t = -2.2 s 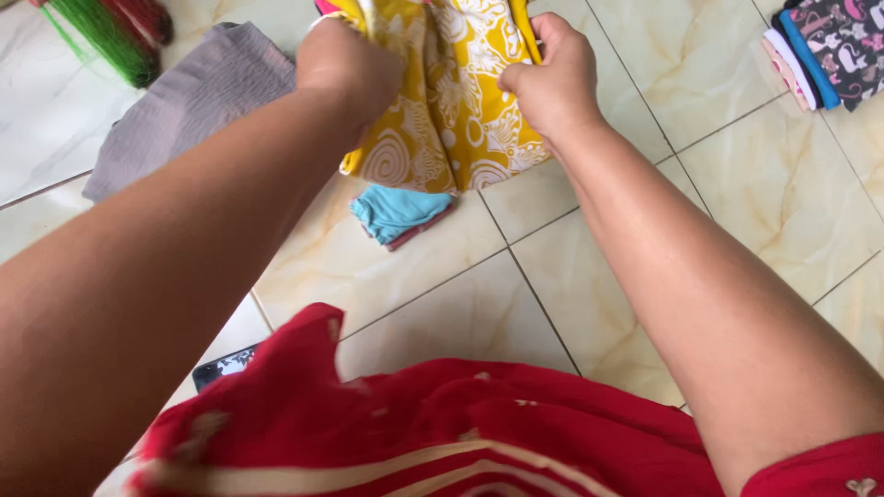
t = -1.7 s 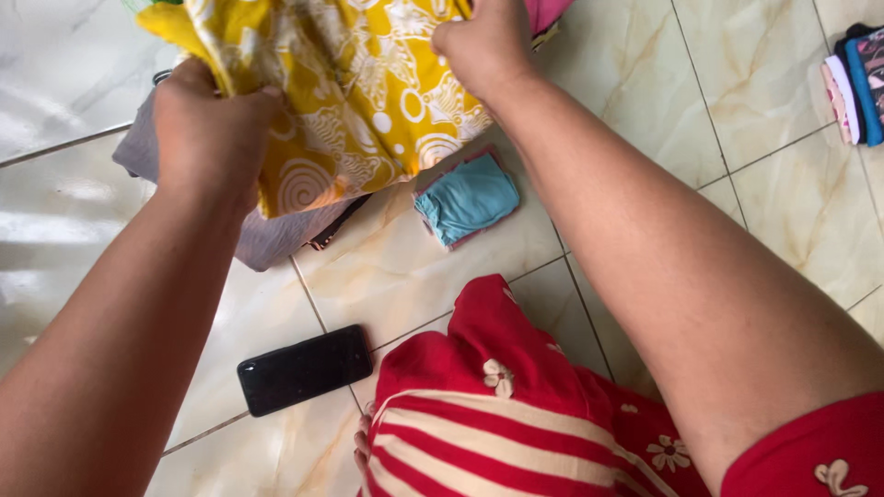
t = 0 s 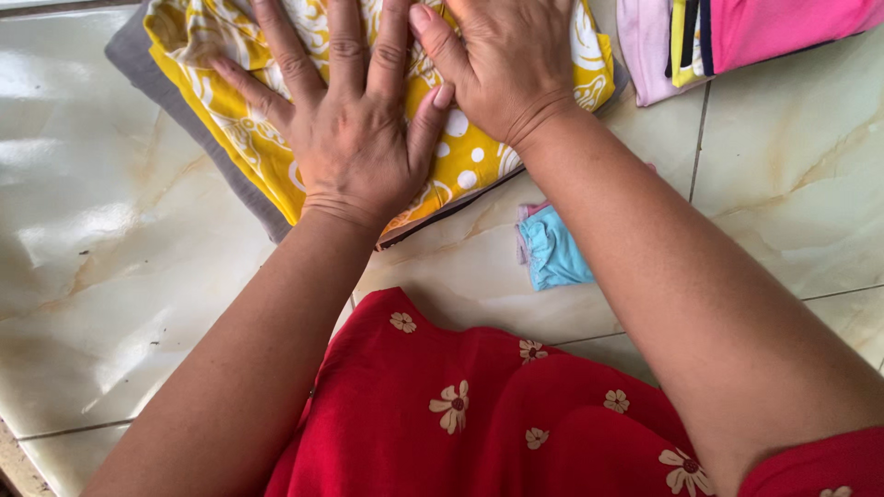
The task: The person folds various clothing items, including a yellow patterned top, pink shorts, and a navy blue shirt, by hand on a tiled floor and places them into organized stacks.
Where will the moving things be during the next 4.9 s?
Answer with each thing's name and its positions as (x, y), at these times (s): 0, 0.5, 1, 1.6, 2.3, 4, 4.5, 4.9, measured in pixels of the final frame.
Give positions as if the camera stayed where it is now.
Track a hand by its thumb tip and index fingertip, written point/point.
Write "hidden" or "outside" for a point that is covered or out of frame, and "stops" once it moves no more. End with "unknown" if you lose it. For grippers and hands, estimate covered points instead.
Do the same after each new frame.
yellow patterned top: (380, 90) (369, 87) (372, 71) (358, 52) stops
pink shorts: (787, 25) (787, 25) (787, 25) (787, 25) outside outside (840, 125) (818, 118)
left hand: (451, 86)/outside (445, 77)/outside (449, 82)/outside (571, 156)/(539, 13) (724, 72)/outside outside (787, 150)/(792, 130) (799, 135)/(826, 73)

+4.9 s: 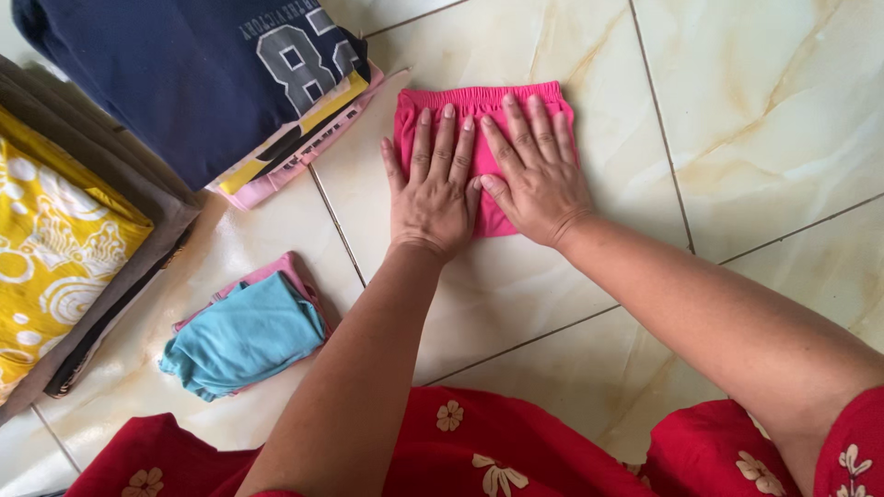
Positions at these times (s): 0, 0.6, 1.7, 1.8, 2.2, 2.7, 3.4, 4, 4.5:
navy garment with number 82: (200, 76) (200, 76) (200, 76) (200, 76) (200, 76) (173, 57) (130, 30) (189, 11) (394, 98)
left hand: (479, 178)/(466, 120) (478, 208)/(465, 143) (433, 200)/(415, 135) (407, 184)/(384, 118) (322, 183)/(294, 122) (299, 184)/(269, 120) (202, 104)/(178, 17) (169, 6)/outside (360, 125)/(362, 60)
right hand: (482, 177)/(488, 115) (492, 183)/(501, 121) (449, 182)/(447, 119) (418, 166)/(414, 107) (317, 118)/(277, 64) (307, 117)/(264, 69) (256, 89)/(231, 44) outside/(343, 37) (468, 22)/(455, 19)

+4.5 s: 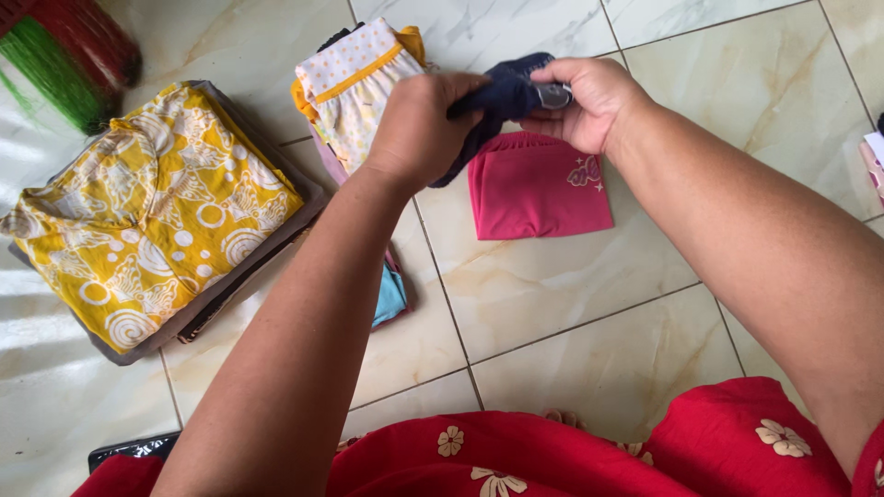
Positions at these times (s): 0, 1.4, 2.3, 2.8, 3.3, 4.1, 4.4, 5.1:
navy garment with number 82: (495, 104) (536, 178) (537, 176) (547, 163) (540, 164) (537, 165) (535, 168) (536, 177)
left hand: (477, 113)/(485, 75) (500, 244)/(513, 207) (508, 243)/(519, 208) (532, 202)/(533, 170) (529, 191)/(523, 155) (536, 191)/(516, 148) (536, 193)/(517, 145) (428, 164)/(421, 157)
right hand: (535, 71)/(525, 73) (589, 154)/(602, 164) (573, 170)/(589, 171) (560, 171)/(562, 159) (535, 180)/(532, 147) (533, 181)/(543, 139) (533, 183)/(542, 139) (447, 135)/(446, 105)

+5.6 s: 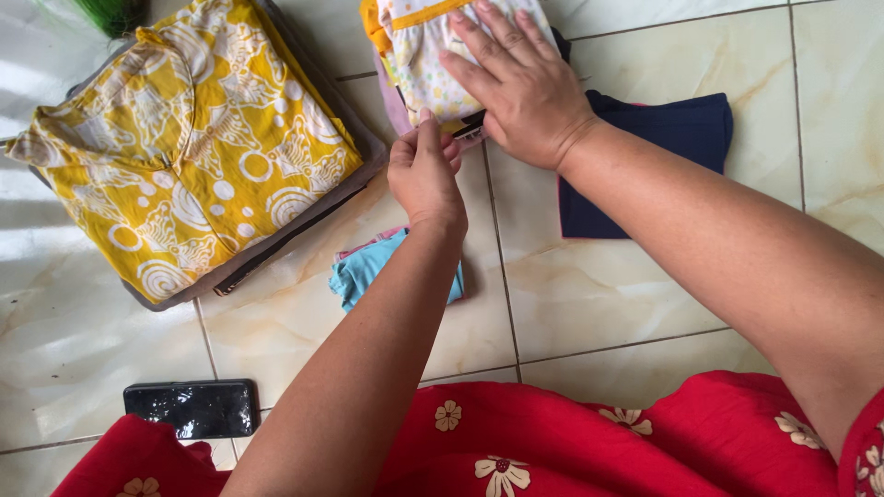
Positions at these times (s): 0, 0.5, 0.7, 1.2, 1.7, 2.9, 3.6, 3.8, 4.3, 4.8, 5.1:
white dotted garment with orange trim: (449, 48) (449, 51) (467, 61) (617, 94) (760, 187) (768, 270) (743, 301) stops
yellow garment with black circles: (480, 113) (480, 113) (480, 113) (480, 113) (480, 113) (480, 113) (480, 113) (480, 113) (480, 113) (451, 63) (444, 59)
left hand: (424, 113)/(435, 130) (372, 20)/(424, 35) (441, 42)/(446, 23) (576, 110)/(571, 55) (724, 202)/(727, 158) (725, 296)/(770, 253) (690, 192)/(679, 169) (618, 153)/(606, 134) (476, 117)/(473, 115) (429, 109)/(413, 113) (445, 74)/(449, 90)
right hand: (487, 110)/(446, 57) (499, 91)/(468, 41) (514, 110)/(482, 62) (702, 30)/(634, 41) (824, 169)/(808, 135) (787, 275)/(804, 230) (708, 201)/(710, 165) (651, 173)/(647, 140) (512, 124)/(496, 87) (491, 112)/(457, 78) (485, 93)/(469, 70)

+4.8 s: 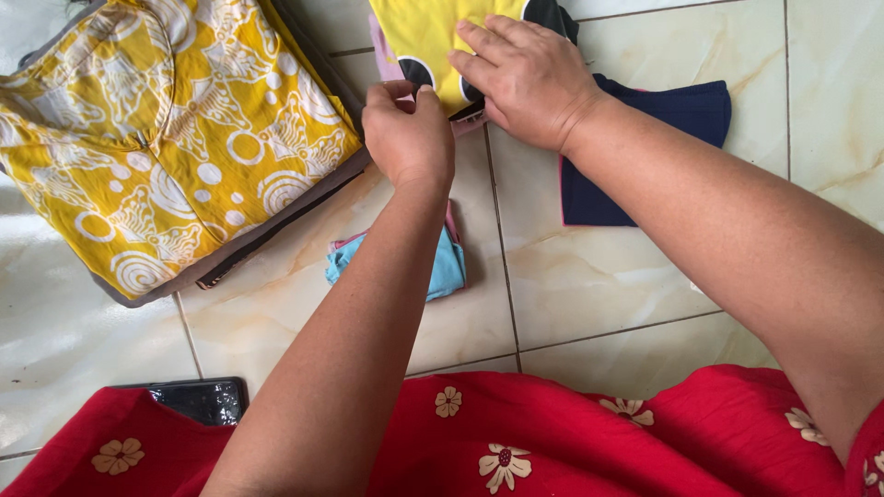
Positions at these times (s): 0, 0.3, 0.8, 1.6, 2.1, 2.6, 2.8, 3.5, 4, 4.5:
yellow garment with black circles: (449, 39) (443, 33) (478, 52) (715, 142) (795, 234) (801, 263) (796, 261) (790, 254) (778, 257) (755, 277)
left hand: (425, 87)/(407, 92) (444, 49)/(446, 68) (463, 60)/(477, 57) (687, 150)/(691, 132) (746, 242)/(733, 205) (748, 268)/(725, 217) (745, 265)/(724, 215) (738, 278)/(776, 236) (714, 266)/(735, 211) (627, 174)/(611, 119)
right hand: (491, 91)/(457, 54) (487, 71)/(471, 45) (542, 75)/(528, 37) (771, 134)/(765, 113) (835, 238)/(838, 211) (832, 273)/(833, 245) (826, 273)/(829, 248) (755, 282)/(800, 214) (773, 261)/(799, 195) (646, 159)/(653, 98)

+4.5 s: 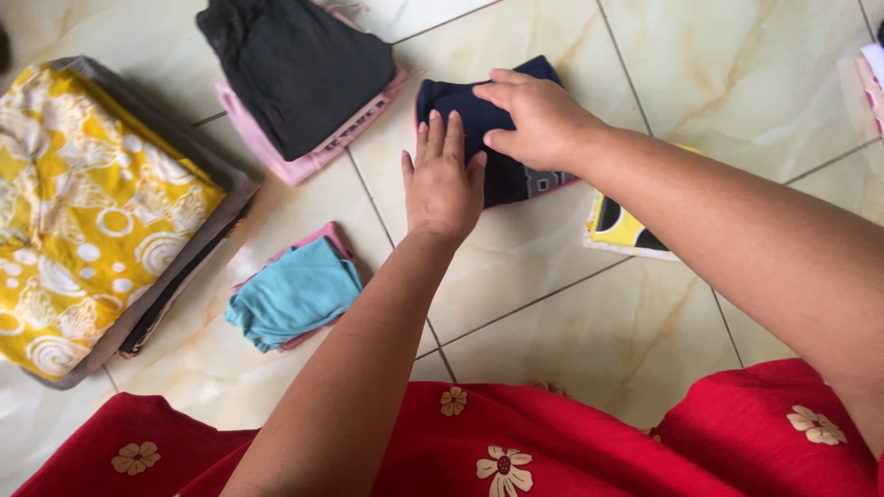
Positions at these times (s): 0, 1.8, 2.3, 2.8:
black shorts: (297, 69) (300, 65) (426, 55) (509, 100)
left hand: (480, 157)/(451, 113) (235, 49)/(210, 49) (380, 65)/outside (467, 149)/(446, 69)

